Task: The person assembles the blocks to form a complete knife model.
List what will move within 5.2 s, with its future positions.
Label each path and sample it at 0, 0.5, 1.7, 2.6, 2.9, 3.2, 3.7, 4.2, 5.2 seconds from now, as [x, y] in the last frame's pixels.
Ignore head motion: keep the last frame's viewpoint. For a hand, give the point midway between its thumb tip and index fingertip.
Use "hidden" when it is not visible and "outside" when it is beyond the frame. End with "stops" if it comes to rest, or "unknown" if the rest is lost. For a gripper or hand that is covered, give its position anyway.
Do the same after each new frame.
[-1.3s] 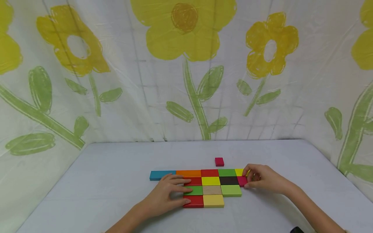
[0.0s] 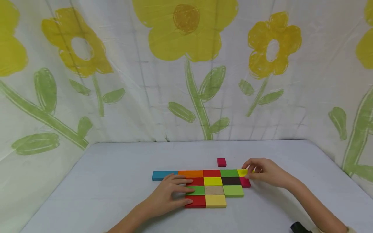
small magenta square block: [221, 162] [221, 162] [221, 161] [227, 168] [229, 177] [230, 186] [230, 196] [230, 200] hidden
right hand: [242, 175] [229, 167] [217, 163] [223, 171] [225, 179] [226, 188] [225, 197] [225, 199] unknown

